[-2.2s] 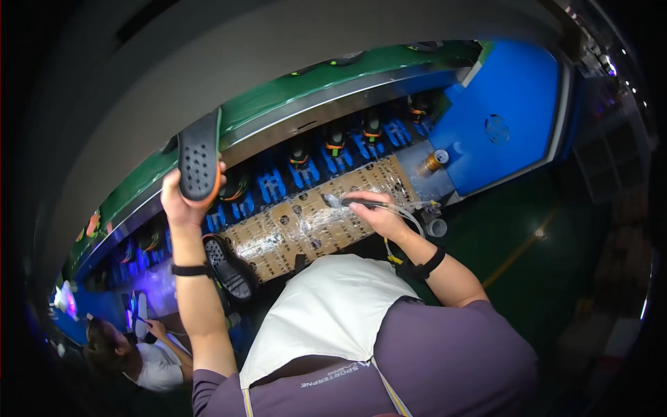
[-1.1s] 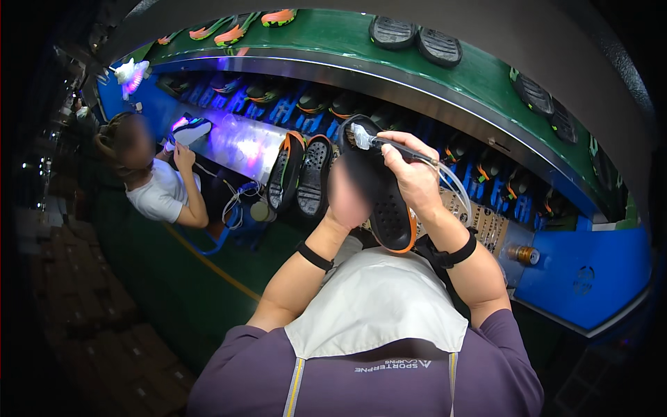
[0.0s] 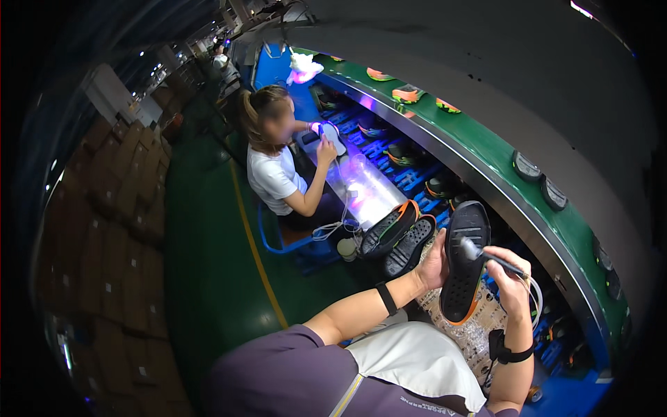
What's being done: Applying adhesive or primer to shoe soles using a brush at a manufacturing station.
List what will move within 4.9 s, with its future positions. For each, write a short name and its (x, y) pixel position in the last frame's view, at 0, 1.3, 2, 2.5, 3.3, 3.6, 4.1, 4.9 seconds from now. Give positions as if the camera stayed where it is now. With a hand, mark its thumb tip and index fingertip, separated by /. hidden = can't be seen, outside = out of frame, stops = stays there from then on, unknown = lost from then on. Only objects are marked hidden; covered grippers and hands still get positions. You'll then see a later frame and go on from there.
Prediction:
glue brush with feed tube: (492, 259) (477, 291) (475, 283) (505, 289) (491, 244) (461, 282) (472, 246) (453, 253)
black sole with orange and green trim: (464, 263) (474, 203) (504, 228) (413, 281) (459, 272) (459, 250) (460, 254) (445, 228)
left hand: (441, 226)/(474, 231) (439, 161)/(501, 188) (510, 186)/(518, 215) (398, 256)/(419, 283) (443, 260)/(469, 272) (445, 247)/(469, 254) (445, 245)/(471, 247) (422, 229)/(453, 230)
right hand: (482, 270)/(481, 254) (473, 307)/(468, 288) (472, 292)/(467, 277) (503, 290)/(501, 285) (486, 245)/(487, 240) (457, 283)/(458, 274) (464, 249)/(466, 233) (448, 262)/(445, 247)

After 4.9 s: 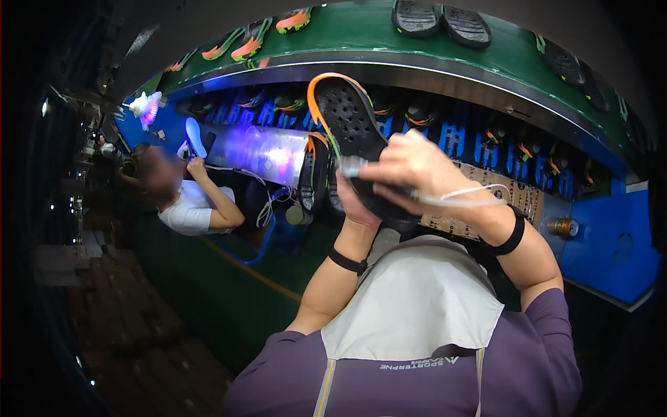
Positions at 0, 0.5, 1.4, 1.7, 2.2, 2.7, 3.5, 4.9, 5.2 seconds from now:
glue brush with feed tube: (380, 176) (381, 192) (410, 210) (411, 191) (398, 193) (462, 153) (469, 179) (413, 146) (367, 126)
black sole with orange and green trim: (360, 148) (315, 134) (389, 117) (385, 124) (372, 150) (364, 157) hidden (326, 24) (326, 24)
black sole with orange and green trim: (294, 20) (294, 20) (294, 20) (294, 20) (294, 20) (294, 20) hidden (339, 146) (362, 166)
left hand: (337, 166)/(370, 144) (292, 149)/(349, 118) (361, 103)/(389, 106) (357, 111)/(382, 114) (348, 148)/(376, 141) (336, 146)/(381, 146) (357, 40)/(347, 27) (347, 152)/(363, 132) (325, 156)/(370, 139)
right hand: (382, 189)/(365, 178) (392, 211)/(367, 197) (419, 222)/(394, 212) (421, 203)/(401, 190) (401, 209)/(379, 193) (469, 163)/(462, 150) (470, 186)/(468, 173) (416, 149)/(410, 140) (367, 130)/(361, 124)

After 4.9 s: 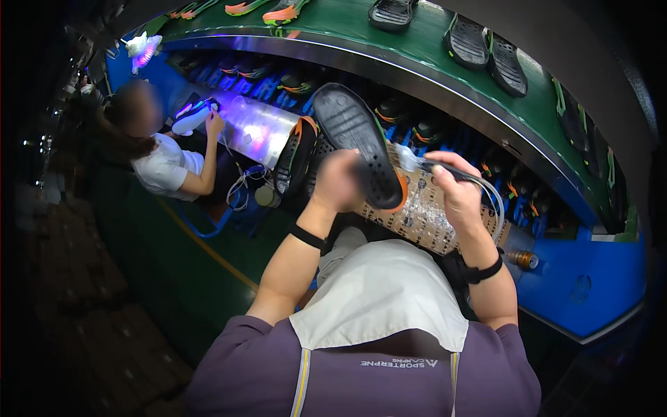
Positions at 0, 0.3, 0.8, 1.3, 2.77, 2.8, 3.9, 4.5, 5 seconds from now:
glue brush with feed tube: (429, 165) (393, 134) (406, 203) (397, 135) (408, 175) (411, 185) (430, 169) (401, 155) (375, 195)
black sole with orange and green trim: (360, 146) (377, 172) (363, 159) (384, 172) (397, 85) (403, 88) (337, 136) (368, 181) (359, 146)
left hand: (358, 151)/(377, 135) (333, 150)/(381, 144) (324, 141)/(373, 136) (339, 142)/(389, 138) (338, 43)/(404, 51) (348, 42)/(408, 51) (298, 119)/(337, 112) (348, 184)/(378, 180) (336, 153)/(376, 148)
right hand: (432, 169)/(427, 158) (393, 138)/(387, 130) (404, 205)/(397, 191) (401, 145)/(396, 126) (414, 195)/(400, 175) (415, 202)/(399, 183) (433, 177)/(426, 165) (395, 157)/(394, 155) (368, 193)/(365, 178)

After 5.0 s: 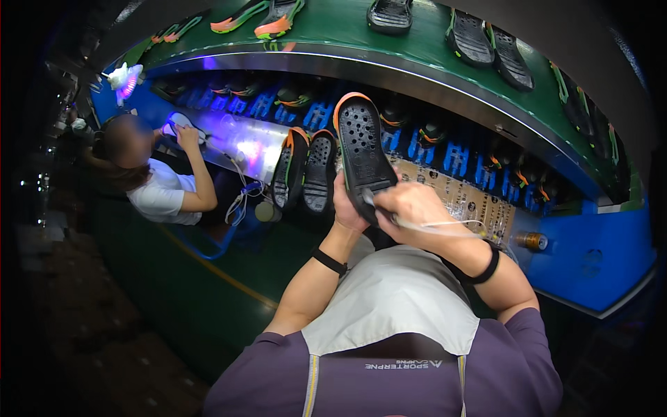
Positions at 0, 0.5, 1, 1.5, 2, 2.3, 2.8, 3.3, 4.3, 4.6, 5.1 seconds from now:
glue brush with feed tube: (390, 211) (342, 157) (352, 149) (354, 184) (382, 218) (384, 204) (394, 212) (391, 196) (422, 165) (422, 176) (423, 180)
black sole with orange and green trim: (366, 158) (358, 164) (343, 158) (317, 140) (324, 114) (343, 107) (391, 114) (380, 134) (336, 77) (325, 15) (325, 15)
black sole with orange and green trim: (278, 19) (278, 19) (278, 19) (278, 19) (278, 19) (278, 19) (278, 19) (278, 19) (278, 19) (278, 19) (273, 38)
left hand: (342, 167)/(383, 158) (332, 169)/(367, 150) (314, 164)/(346, 145) (292, 158)/(333, 133) (278, 131)/(355, 108) (286, 109)/(366, 101) (347, 100)/(377, 106) (353, 111)/(373, 121) (294, 59)/(358, 64) (288, 23)/(290, 23) (263, 18)/(252, 26)
right hand: (382, 208)/(378, 194) (348, 168)/(333, 152) (351, 162)/(340, 145) (355, 198)/(338, 180) (389, 227)/(367, 215) (401, 224)/(378, 207) (401, 220)/(377, 206) (399, 213)/(379, 200) (426, 176)/(422, 159) (424, 187)/(422, 169) (425, 189)/(424, 173)

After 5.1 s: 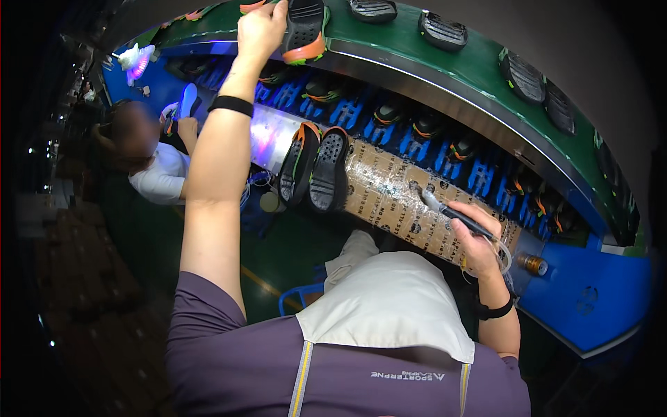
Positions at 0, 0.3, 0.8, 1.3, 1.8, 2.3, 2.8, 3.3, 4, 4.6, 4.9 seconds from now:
glue brush with feed tube: (450, 212) (461, 198) (431, 177) (389, 164) (404, 146) (381, 189) (375, 220) (380, 206) (395, 195) (438, 176) (418, 182)
black sole with orange and green trim: (304, 29) (293, 38) (364, 177) (380, 186) (391, 196) (366, 183) (321, 141) (304, 121) (400, 116) (336, 173) (365, 203)
left hand: (292, 2)/(279, 10) (301, 45)/(275, 41) (360, 174)/(380, 157) (344, 162)/(385, 149) (352, 167)/(396, 157) (327, 160)/(370, 147) (279, 130)/(352, 117) (250, 104)/(345, 85) (382, 63)/(419, 83) (298, 160)/(332, 154) (345, 193)/(375, 203)
right hand: (450, 222)/(452, 205) (462, 203)/(458, 191) (431, 181)/(427, 168) (388, 171)/(383, 155) (401, 152)/(398, 135) (384, 198)/(375, 180) (373, 236)/(359, 219) (382, 224)/(365, 204) (397, 215)/(376, 195) (436, 182)/(433, 172) (413, 182)/(411, 180)

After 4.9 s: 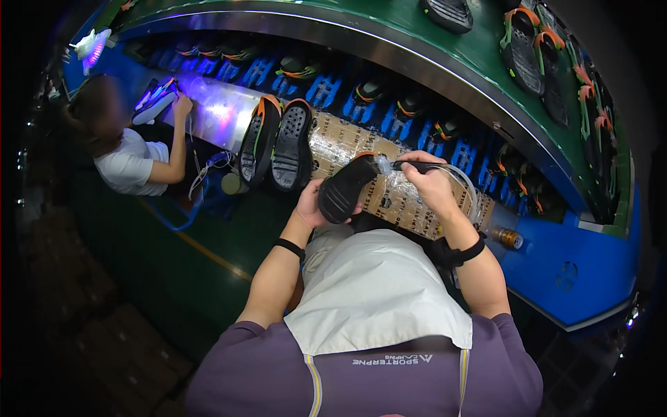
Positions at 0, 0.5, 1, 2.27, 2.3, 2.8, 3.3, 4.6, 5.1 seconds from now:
glue brush with feed tube: (406, 166) (400, 121) (392, 138) (322, 194) (331, 169) (337, 219) (341, 222) (341, 180) (389, 177)
black sole with orange and green trim: (347, 188) (367, 160) (354, 134) (292, 99) (292, 96) (294, 86) (350, 98) (330, 144) (243, 131)
left hand: (323, 177)/(356, 186) (334, 171)/(373, 159) (314, 142)/(364, 132) (264, 129)/(316, 104) (262, 126)/(317, 101) (228, 109)/(321, 81) (276, 85)/(328, 85) (295, 141)/(330, 135) (216, 134)/(243, 133)
right hand: (402, 167)/(399, 163) (390, 120)/(391, 113) (385, 147)/(386, 129) (329, 196)/(308, 177) (331, 191)/(312, 166) (346, 233)/(320, 217) (352, 234)/(326, 222) (343, 193)/(331, 175) (387, 187)/(384, 171)

